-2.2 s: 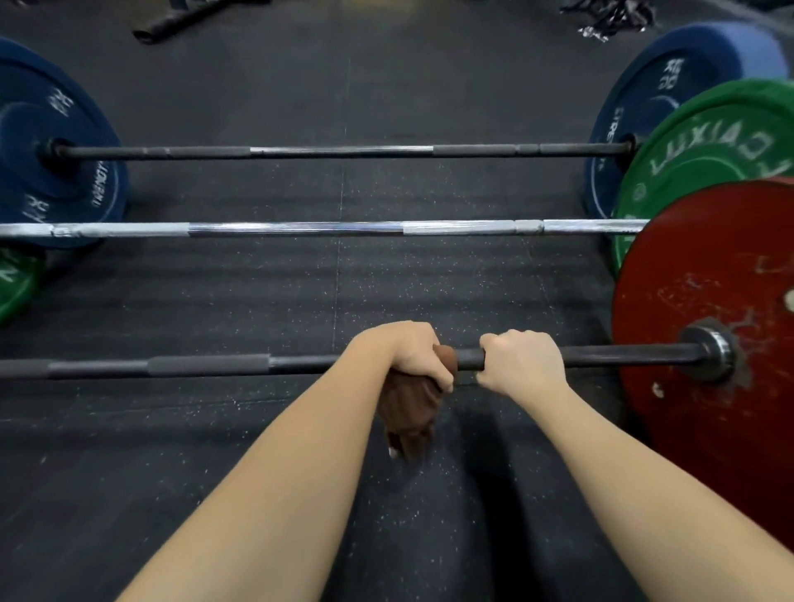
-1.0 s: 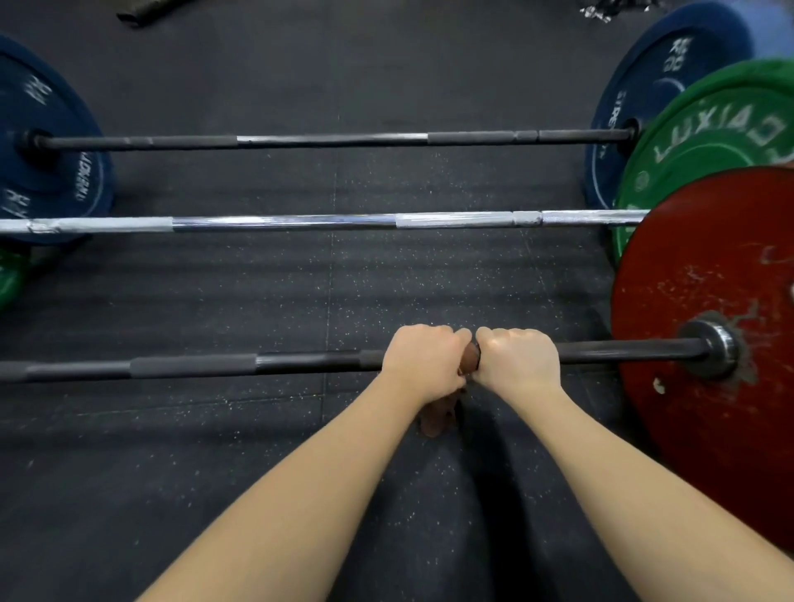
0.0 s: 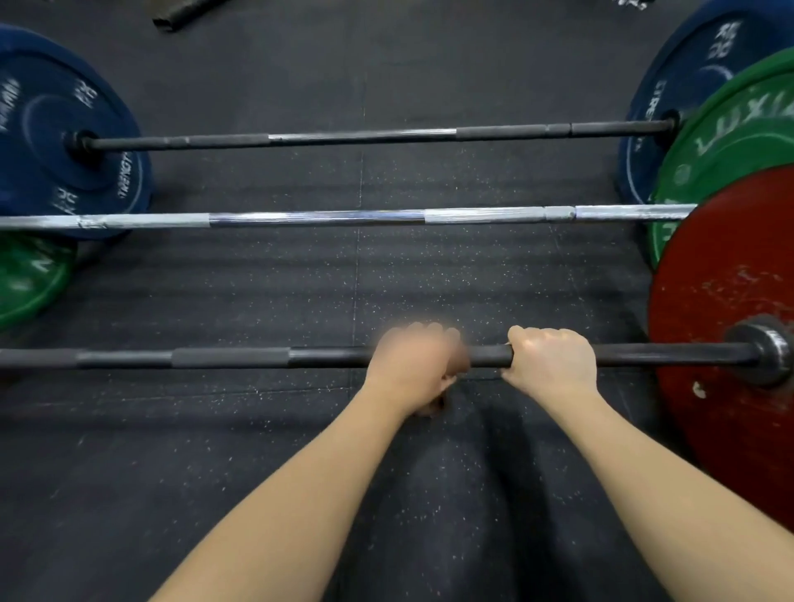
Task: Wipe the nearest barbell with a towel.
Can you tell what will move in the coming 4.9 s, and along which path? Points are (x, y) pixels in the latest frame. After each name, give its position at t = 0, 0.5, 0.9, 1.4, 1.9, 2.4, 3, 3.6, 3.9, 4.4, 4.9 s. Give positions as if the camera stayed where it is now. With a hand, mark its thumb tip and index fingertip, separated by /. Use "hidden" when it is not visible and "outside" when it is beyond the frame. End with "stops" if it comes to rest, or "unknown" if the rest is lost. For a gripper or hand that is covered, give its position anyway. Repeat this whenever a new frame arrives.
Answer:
brown towel: (440, 385) (327, 383) (368, 359) (341, 393) (310, 390) (404, 389) (278, 394) (361, 388) (285, 385) (302, 391) (312, 368)
left hand: (447, 386)/(439, 355) (338, 370)/(315, 356) (372, 358)/(356, 350) (369, 376)/(359, 361) (297, 392)/(288, 362) (387, 368)/(385, 341) (288, 366)/(284, 346) (343, 368)/(340, 350) (275, 365)/(266, 349) (303, 368)/(294, 343) (310, 375)/(296, 353)
right hand: (509, 363)/(525, 354) (505, 361)/(522, 353) (419, 367)/(429, 348) (423, 353)/(431, 345) (423, 356)/(429, 352) (422, 355)/(428, 348) (424, 356)/(430, 352) (424, 356)/(431, 346) (423, 355)/(430, 344) (423, 359)/(428, 352) (376, 363)/(394, 360)

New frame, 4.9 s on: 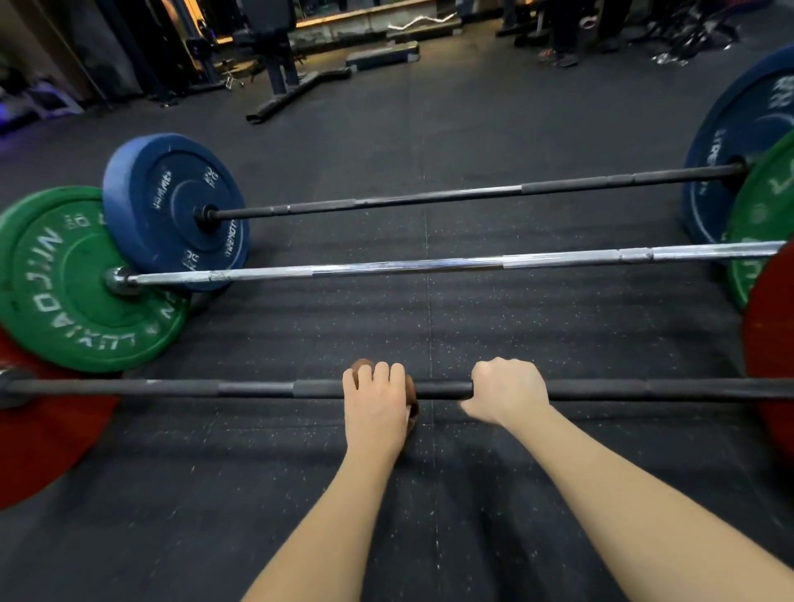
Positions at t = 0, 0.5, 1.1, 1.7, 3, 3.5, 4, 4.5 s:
brown towel: (409, 400) (456, 402) (349, 418) (335, 421) (343, 424) (358, 394) (366, 410) (365, 411)
barbell with red plates: (340, 389) (350, 389) (353, 389) (357, 390) (376, 387) (347, 386) stops
left hand: (408, 407)/(396, 385) (452, 400)/(447, 384) (334, 404)/(324, 380) (329, 403)/(332, 372) (371, 410)/(361, 397) (412, 386)/(418, 371) (357, 401)/(348, 381) (365, 392)/(357, 375)
right hand: (470, 396)/(487, 393) (477, 389)/(482, 388) (462, 392)/(479, 389) (371, 401)/(382, 385) (409, 399)/(422, 387) (426, 386)/(433, 387) stops

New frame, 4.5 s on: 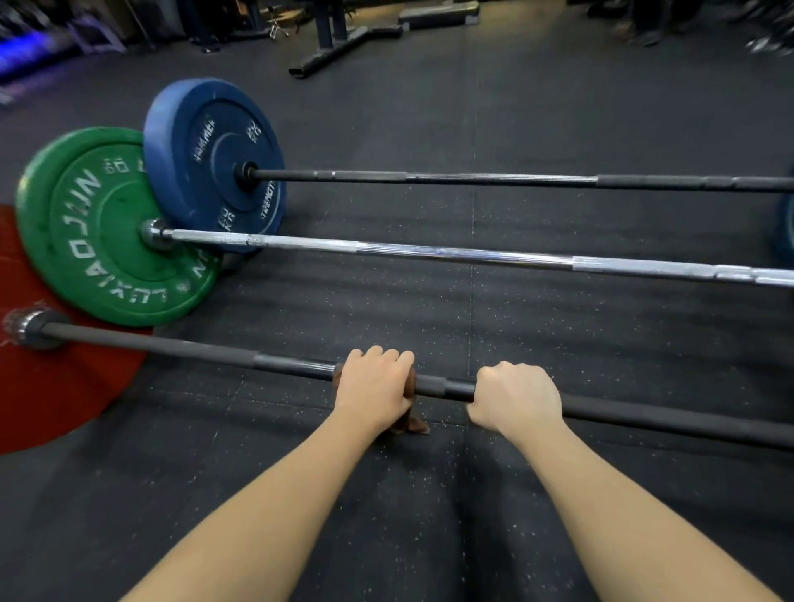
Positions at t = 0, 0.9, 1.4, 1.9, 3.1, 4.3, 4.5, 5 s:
brown towel: (407, 410) (389, 419) (462, 394) (350, 403) (385, 412) (340, 409) (322, 401) (329, 391)
left hand: (409, 389)/(402, 370) (408, 404)/(393, 386) (451, 398)/(452, 369) (333, 386)/(331, 369) (372, 393)/(370, 366) (327, 398)/(341, 364) (304, 392)/(322, 356) (327, 385)/(316, 364)
right hand: (483, 396)/(492, 398) (483, 395)/(494, 398) (484, 389)/(493, 390) (475, 391)/(493, 390) (482, 395)/(495, 391) (361, 394)/(372, 378) (348, 386)/(365, 379) (347, 390)/(368, 391)

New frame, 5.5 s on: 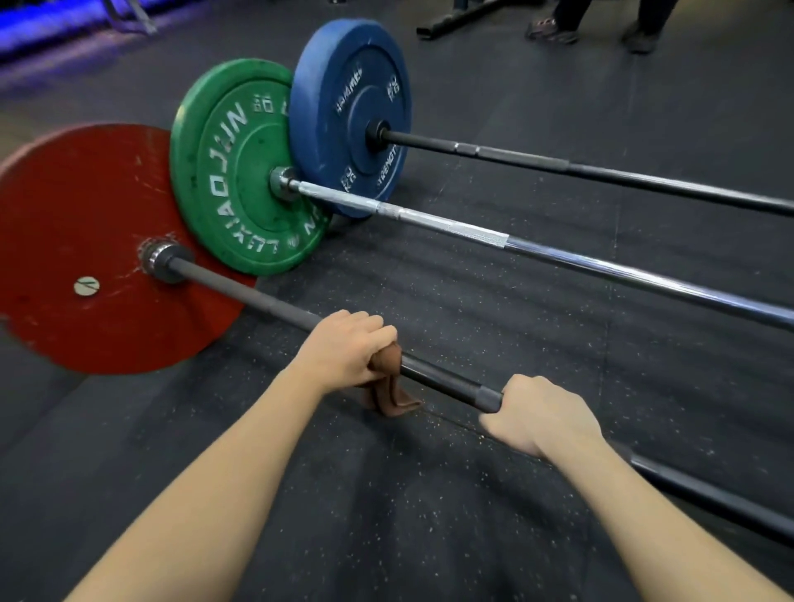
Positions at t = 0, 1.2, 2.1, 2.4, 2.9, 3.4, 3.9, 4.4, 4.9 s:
brown towel: (387, 381) (361, 366) (404, 396) (365, 376) (325, 356) (314, 393) (318, 417) (323, 413) (293, 381)
barbell with red plates: (546, 423) (549, 426) (552, 425) (520, 413) (514, 407) (538, 440) (566, 478) stops
left hand: (383, 371)/(378, 350) (357, 358)/(350, 336) (410, 383)/(407, 358) (351, 361)/(352, 334) (333, 340)/(324, 323) (335, 371)/(328, 356) (327, 393)/(324, 379) (330, 388)/(325, 376) (269, 375)/(272, 349)
right hand: (493, 412)/(513, 419) (493, 409)/(507, 413) (464, 412)/(489, 403) (412, 384)/(431, 368) (378, 361)/(389, 358) (387, 393)/(394, 394) (386, 416)/(394, 415) (385, 415)/(398, 413) (375, 412)/(396, 409)

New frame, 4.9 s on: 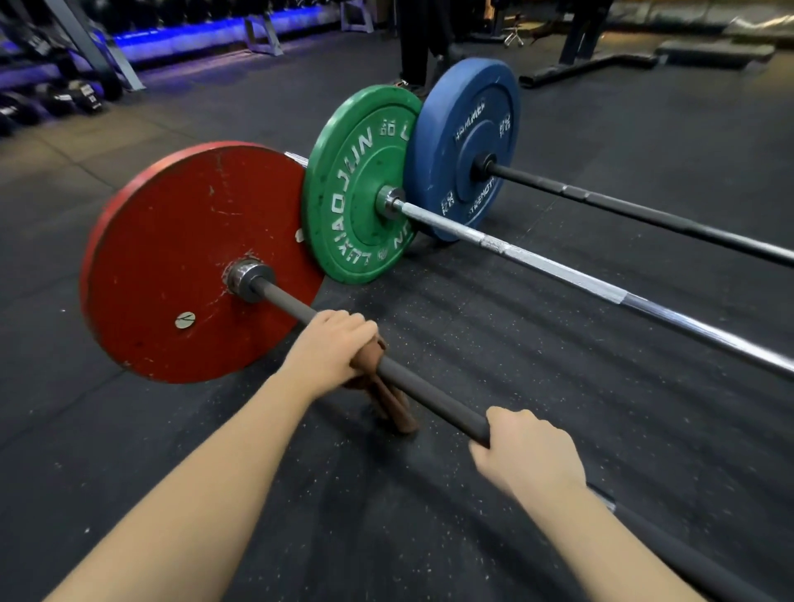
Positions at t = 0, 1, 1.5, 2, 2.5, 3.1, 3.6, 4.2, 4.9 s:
brown towel: (382, 382) (360, 368) (413, 387) (357, 361) (399, 391) (358, 367) (402, 384) (340, 351) (364, 364)
barbell with red plates: (689, 561) (628, 512) (631, 518) (610, 509) (621, 517) (625, 520) (566, 470) (537, 454) (555, 467)
left hand: (361, 371)/(370, 347) (345, 356)/(355, 340) (390, 389)/(413, 373) (338, 356)/(350, 338) (379, 389)/(402, 363) (337, 356)/(351, 336) (377, 395)/(405, 364) (327, 342)/(331, 325) (330, 355)/(347, 330)
right hand: (469, 433)/(490, 436) (419, 397)/(434, 395) (429, 403)/(434, 400) (419, 398)/(435, 398) (427, 398)/(437, 403) (422, 397)/(435, 400) (420, 403)/(434, 400) (425, 400)/(435, 399) (428, 401)/(435, 398)

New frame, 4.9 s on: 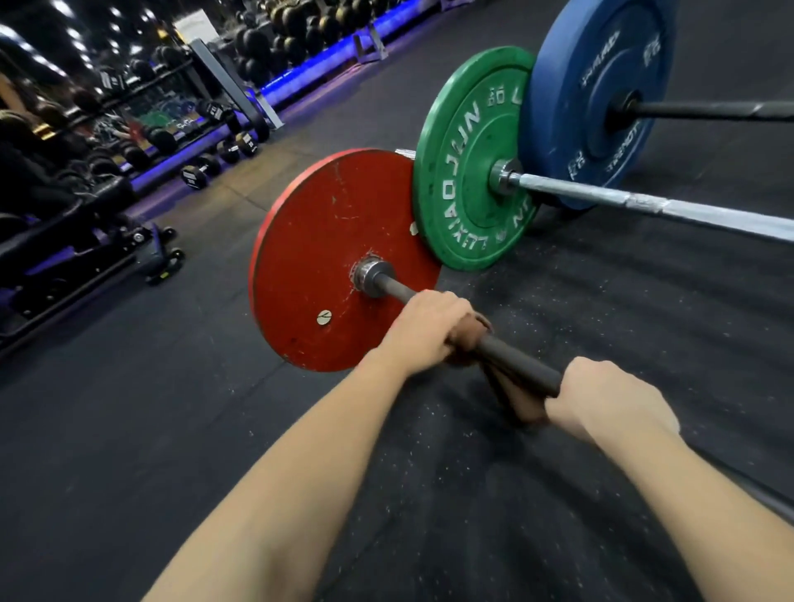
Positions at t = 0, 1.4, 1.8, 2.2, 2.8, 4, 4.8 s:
brown towel: (486, 355) (474, 333) (507, 367) (467, 351) (447, 332) (412, 246) (444, 312)
barbell with red plates: (763, 494) outside outside outside outside outside outside
left hand: (450, 346)/(465, 320) (468, 364)/(479, 328) (483, 369)/(505, 335) (447, 344)/(462, 313) (446, 336)/(438, 298) (363, 208)/(359, 192) (432, 300)/(436, 292)
right hand: (563, 397)/(573, 394) (556, 395)/(576, 394) (541, 393)/(572, 399) (553, 395)/(574, 398) (558, 396)/(574, 395) (556, 394)/(574, 396) (552, 392)/(574, 395)

